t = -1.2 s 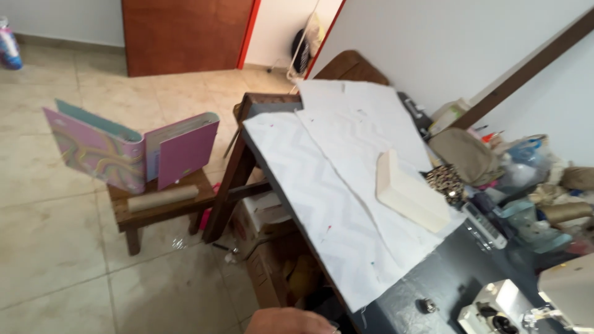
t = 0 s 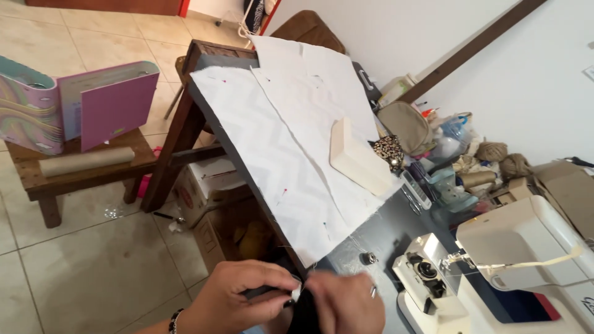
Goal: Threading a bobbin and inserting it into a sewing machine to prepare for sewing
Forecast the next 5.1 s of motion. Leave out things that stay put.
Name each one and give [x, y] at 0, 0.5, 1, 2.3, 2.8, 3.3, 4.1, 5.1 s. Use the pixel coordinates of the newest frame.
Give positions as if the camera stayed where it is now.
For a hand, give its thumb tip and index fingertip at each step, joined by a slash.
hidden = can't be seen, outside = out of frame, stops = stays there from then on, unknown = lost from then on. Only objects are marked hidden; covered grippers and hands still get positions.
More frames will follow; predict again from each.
small bobbin with white thread: [295, 292] [304, 278] [324, 283] [296, 251] [276, 255] [304, 244] [343, 274] [363, 277]
left hand: [287, 297]/[295, 282] [293, 285]/[278, 276] [313, 292]/[290, 273] [287, 259]/[256, 242] [269, 262]/[248, 252] [297, 250]/[278, 245] [332, 277]/[328, 264] [356, 284]/[348, 265]
right hand: [297, 294]/[302, 280] [302, 299]/[298, 296] [330, 272]/[329, 263] [310, 269]/[302, 261] [287, 258]/[280, 256] [304, 273]/[298, 270] [355, 283]/[346, 280] [374, 270]/[371, 267]

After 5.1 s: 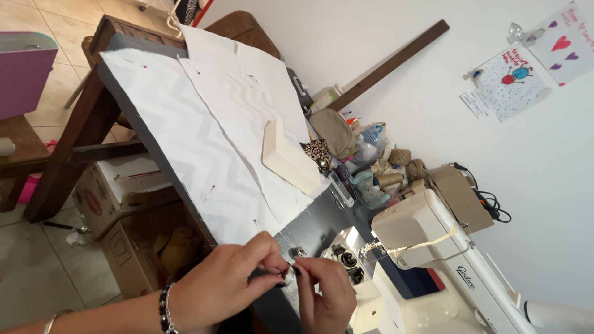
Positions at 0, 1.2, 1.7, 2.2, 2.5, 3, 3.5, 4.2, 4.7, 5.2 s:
small bobbin with white thread: [288, 275] hidden hidden [170, 264] [214, 241] [240, 261] [260, 272] [267, 271] [266, 261] [274, 258]
left hand: [281, 282]/[273, 264] [289, 302]/[274, 278] unknown
right hand: [298, 267]/[295, 264] [318, 272]/[314, 271] [278, 328]/[273, 319] [171, 328]/[165, 315] [207, 297]/[216, 276] [238, 279]/[235, 271] [270, 264]/[261, 263] [279, 260]/[275, 253] [273, 270]/[270, 264] [276, 282]/[273, 277]

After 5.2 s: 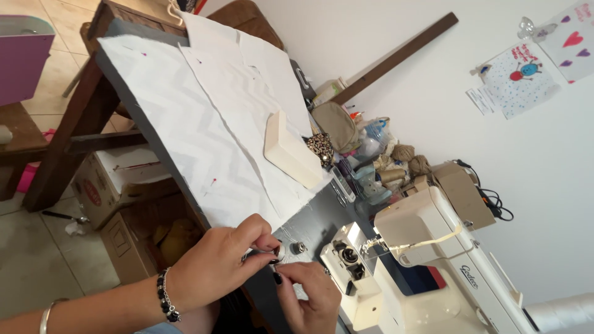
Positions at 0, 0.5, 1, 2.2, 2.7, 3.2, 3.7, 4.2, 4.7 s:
small bobbin with white thread: [279, 251] [306, 261] [317, 262] [377, 309] [298, 293] [219, 276] [221, 259] [233, 247] [250, 247]
left hand: [270, 259]/[261, 244] [300, 265]/[287, 249] [312, 266]/[303, 251] [368, 310]/[359, 293] unknown
right hand: [282, 275]/[278, 270] [300, 265]/[300, 260] [328, 264]/[322, 265] [389, 280]/[383, 281] unknown

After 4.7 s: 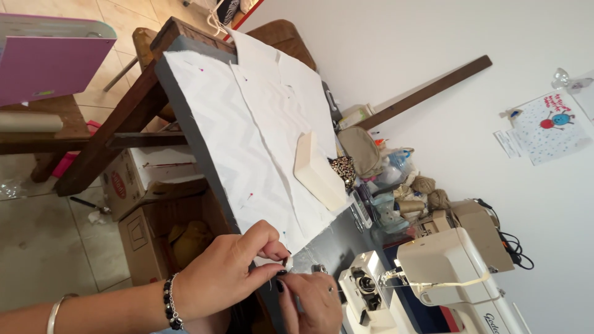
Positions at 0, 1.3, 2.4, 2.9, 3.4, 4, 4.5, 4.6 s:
small bobbin with white thread: [288, 263] [380, 300] [374, 317] [282, 290] [195, 265] [232, 241] [289, 257] [291, 250]
left hand: [279, 269]/[271, 254] [372, 302]/[362, 280] [364, 304]/[348, 286] unknown
right hand: [286, 281]/[282, 280] [378, 298]/[375, 293] [353, 301]/[364, 304] unknown

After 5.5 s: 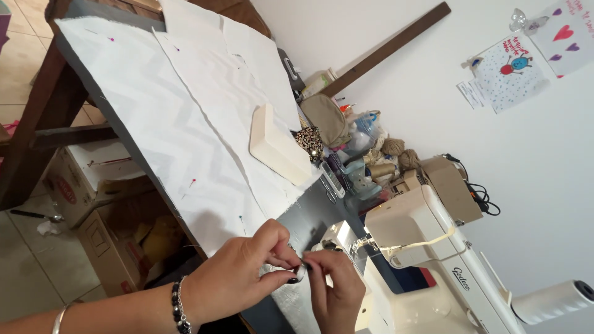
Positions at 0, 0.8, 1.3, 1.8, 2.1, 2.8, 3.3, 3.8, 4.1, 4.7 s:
small bobbin with white thread: [300, 272] [330, 275] [317, 331] [256, 305] [218, 288] [254, 283] [273, 296] [282, 270] [280, 267] [298, 278]
left hand: [294, 278]/[281, 253] [325, 280]/[320, 257] [306, 327]/[294, 292] unknown
right hand: [311, 261]/[306, 258] [343, 275]/[340, 275] [333, 285]/[333, 280] [228, 313]/[230, 306] [210, 316]/outside [258, 313]/[256, 296] [282, 284]/[273, 289] [274, 295]/[272, 285] [286, 300]/[281, 289] [297, 286]/[294, 281]

